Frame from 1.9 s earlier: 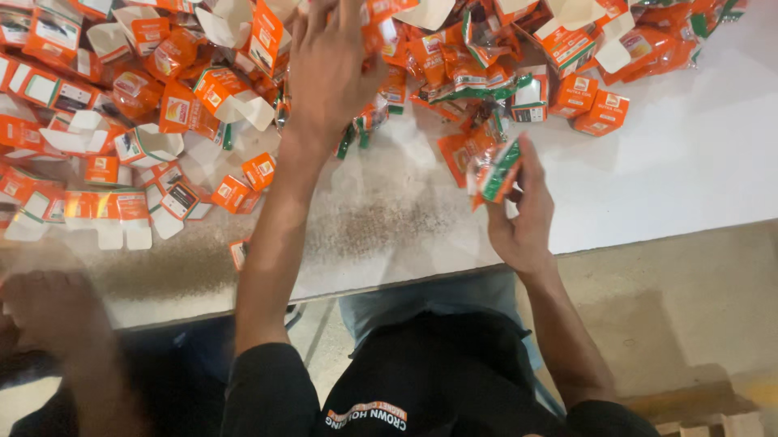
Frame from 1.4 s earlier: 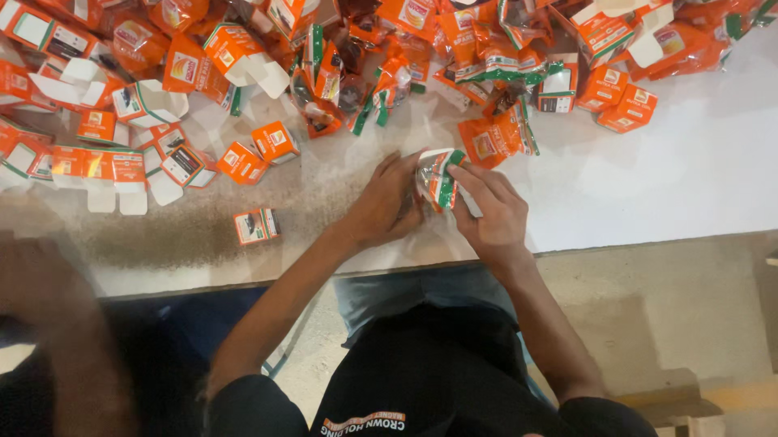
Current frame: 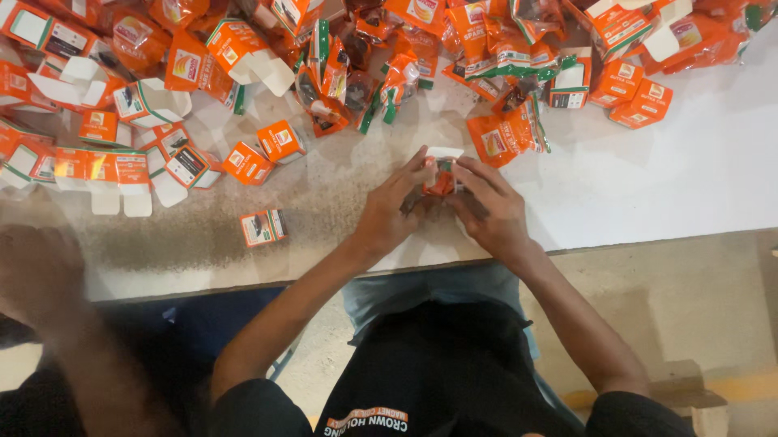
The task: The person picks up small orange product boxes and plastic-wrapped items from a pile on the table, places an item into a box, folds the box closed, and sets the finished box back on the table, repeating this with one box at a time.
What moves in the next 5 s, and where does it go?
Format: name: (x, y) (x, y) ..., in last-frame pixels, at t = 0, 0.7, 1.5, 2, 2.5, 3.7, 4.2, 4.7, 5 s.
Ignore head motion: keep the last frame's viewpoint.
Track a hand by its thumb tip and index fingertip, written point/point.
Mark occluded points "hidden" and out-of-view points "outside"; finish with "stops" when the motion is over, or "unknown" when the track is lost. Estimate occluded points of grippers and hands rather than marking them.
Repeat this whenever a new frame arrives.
small orange product box: (442, 177) (436, 190) (437, 194) (376, 169) (309, 140) stops
small orange product box: hidden hidden hidden hidden outside (449, 200) (446, 198) (443, 202) (441, 203)
orange and green plastic packet: (507, 134) (507, 134) (507, 134) (509, 137) (499, 176) (447, 211) (443, 202) (446, 204) hidden
left hand: (428, 207)/(431, 168) (422, 210)/(427, 192) (432, 229)/(428, 213) (373, 152)/(367, 127) outside (451, 212)/(443, 149) (455, 222)/(437, 162) (438, 228)/(431, 191) (436, 227)/(439, 201)
right hand: (450, 199)/(451, 168) (457, 206)/(447, 191) (453, 222)/(442, 204) (482, 176)/(482, 145) (471, 196)/(478, 154) (448, 223)/(450, 188) (438, 210)/(440, 180) (442, 229)/(459, 187) (447, 227)/(443, 201)

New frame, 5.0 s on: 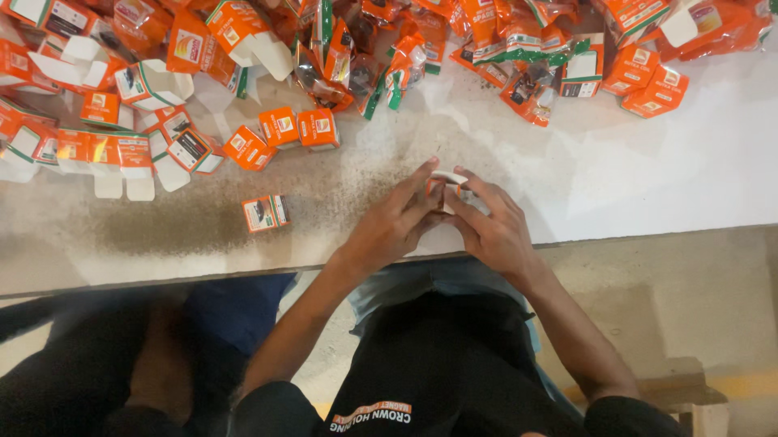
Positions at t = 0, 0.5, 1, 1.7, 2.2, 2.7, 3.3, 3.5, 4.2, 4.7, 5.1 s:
small orange product box: (446, 194) (441, 204) (442, 202) (441, 205) (429, 209) (240, 181) stops
small orange product box: hidden hidden hidden hidden hidden hidden outside (442, 105) (446, 189) (454, 192) (460, 191)
orange and green plastic packet: (519, 44) (519, 44) (519, 44) (519, 44) (519, 44) (495, 50) (549, 84) (556, 85) (498, 195) (498, 195) (516, 191)
left hand: (440, 219)/(443, 193) (430, 229)/(435, 210) (437, 233)/(432, 221) (434, 225)/(432, 219) (421, 231)/(423, 226) (417, 154)/(433, 128) outside (444, 135)/(449, 85) (448, 218)/(445, 166) (451, 220)/(454, 171) (451, 217)/(455, 170)
right hand: (450, 220)/(447, 193) (449, 225)/(445, 204) (462, 222)/(445, 210) (454, 228)/(449, 199) (446, 236)/(436, 227) (509, 67)/(512, 39) (545, 75)/(562, 67) (586, 78)/(595, 60) (489, 202)/(496, 196) (490, 215)/(490, 175) (515, 166)/(517, 161)

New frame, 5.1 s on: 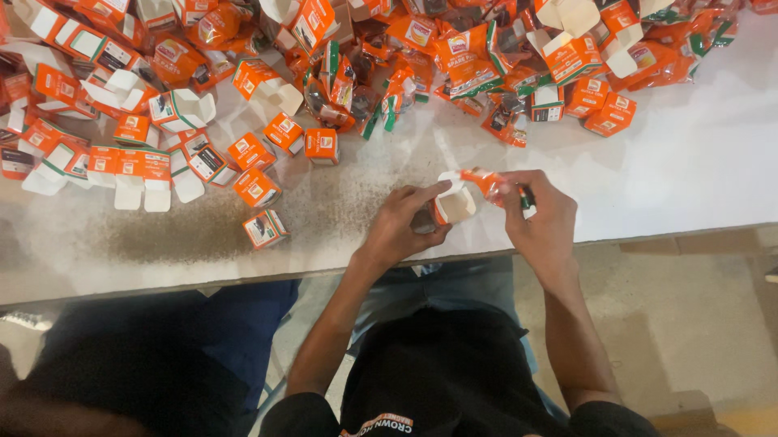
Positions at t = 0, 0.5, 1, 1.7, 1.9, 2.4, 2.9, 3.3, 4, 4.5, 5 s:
small orange product box: (452, 203) (442, 201) (445, 208) (432, 203) (436, 200) (435, 202) (432, 198) stops
orange and green plastic packet: (498, 188) (459, 205) (453, 213) (437, 207) (438, 205) (436, 204) (430, 200) hidden hidden hidden hidden
left hand: (445, 227)/(447, 183) (445, 236)/(440, 175) (443, 240)/(443, 181) (435, 232)/(429, 178) (432, 228)/(430, 178) (433, 215)/(430, 193) (426, 209)/(415, 188) (426, 220)/(427, 198) (415, 215)/(422, 200) (423, 221)/(429, 202) (430, 214)/(426, 205)
right hand: (500, 176)/(501, 171) (453, 208)/(457, 191) (472, 238)/(461, 216) (437, 251)/(443, 209) (429, 248)/(442, 199) (448, 222)/(450, 200) (440, 224)/(444, 192) (441, 221)/(434, 193) (443, 215)/(451, 207) (441, 214)/(436, 200) (447, 216)/(440, 202)

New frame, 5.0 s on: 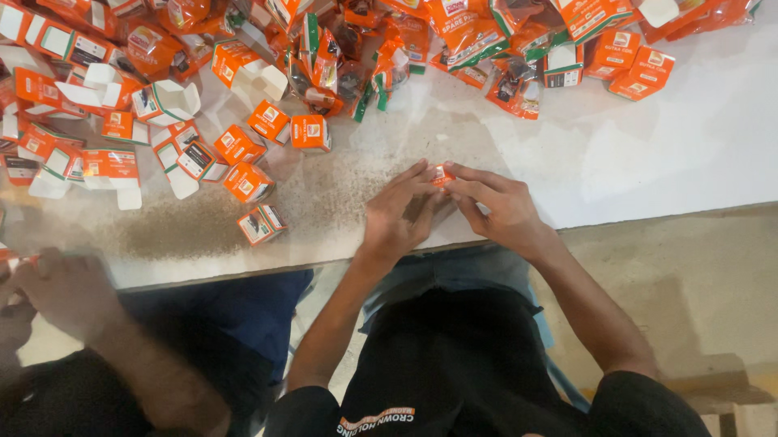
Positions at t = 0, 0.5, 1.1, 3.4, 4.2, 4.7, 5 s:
small orange product box: (440, 178) (437, 187) (438, 190) (274, 163) stops
small orange product box: hidden hidden hidden outside (452, 187) (447, 193) (447, 191)
orange and green plastic packet: hidden hidden hidden (543, 118) (497, 172) (452, 197) (452, 194)
left hand: (438, 194)/(433, 185) (427, 212)/(427, 203) (437, 211)/(428, 208) outside (471, 221)/(450, 152) (455, 222)/(450, 158) (461, 221)/(448, 158)
right hand: (458, 195)/(448, 181) (454, 207)/(441, 191) (455, 211)/(445, 199) (563, 127)/(581, 119) (494, 190)/(540, 137) (450, 225)/(450, 187) (459, 217)/(451, 189)

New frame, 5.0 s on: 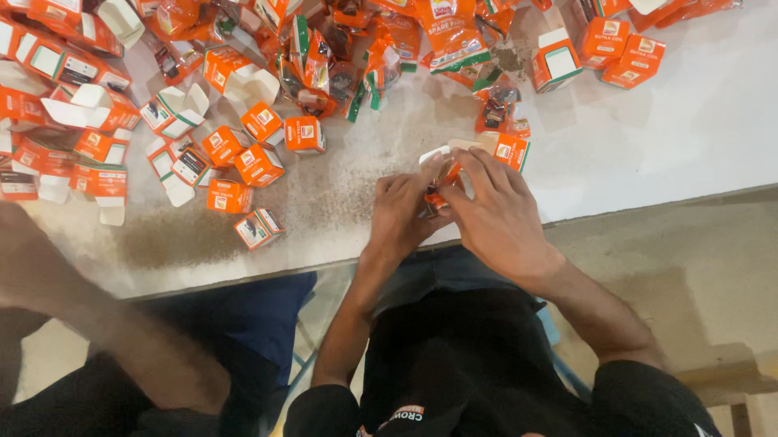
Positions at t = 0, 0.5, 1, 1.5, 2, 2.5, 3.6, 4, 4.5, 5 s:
small orange product box: (438, 188) (434, 188) (438, 192) (435, 193) (433, 190) (433, 191) (428, 198) (420, 192) (292, 180) (292, 180)
small orange product box: (504, 149) (504, 149) (504, 149) (504, 149) (504, 149) (504, 149) (504, 149) (504, 149) (396, 158) (424, 167)
orange and green plastic packet: (498, 108) (498, 108) (498, 108) (498, 108) (498, 108) (498, 108) (498, 108) (498, 108) (498, 108) (471, 177)
left hand: (453, 218)/(437, 155) (448, 211)/(436, 155) (456, 217)/(442, 160) (456, 219)/(442, 164) (440, 212)/(417, 179) (427, 214)/(428, 193) (424, 232)/(421, 216) (422, 206)/(407, 195) (411, 189)/(383, 151) (431, 194)/(403, 151)
right hand: (450, 213)/(441, 186) (450, 207)/(444, 188) (452, 212)/(451, 175) (443, 200)/(448, 179) (435, 226)/(449, 171) (441, 219)/(438, 193) (447, 220)/(437, 206) (449, 217)/(434, 190) (415, 205)/(420, 165) (467, 192)/(470, 172)

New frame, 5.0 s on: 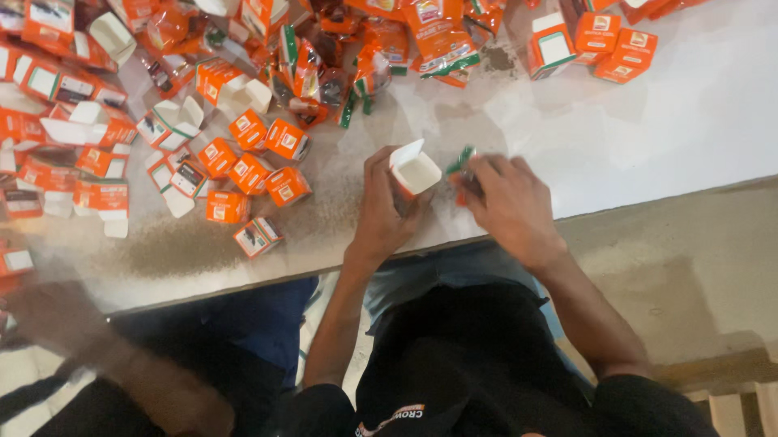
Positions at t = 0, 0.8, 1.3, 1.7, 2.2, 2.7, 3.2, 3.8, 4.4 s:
small orange product box: (413, 174) (422, 193) (418, 191) (418, 189) (418, 188) (430, 191) (436, 179) (429, 201) (425, 195)
orange and green plastic packet: (464, 177) (439, 194) (432, 194) (433, 201) (434, 199) (440, 197) hidden hidden hidden
left hand: (427, 193)/(397, 152) (444, 214)/(428, 171) (443, 219)/(426, 176) (443, 226)/(429, 183) (434, 222)/(421, 180) (426, 200)/(423, 186) (444, 217)/(440, 181) (434, 211)/(431, 198) (428, 208)/(425, 199)
right hand: (463, 190)/(466, 169) (449, 207)/(453, 186) (439, 216)/(444, 178) (440, 225)/(441, 190) (430, 233)/(442, 183) (441, 218)/(466, 188) (449, 215)/(445, 189) (455, 204)/(460, 202) (451, 203)/(444, 191)

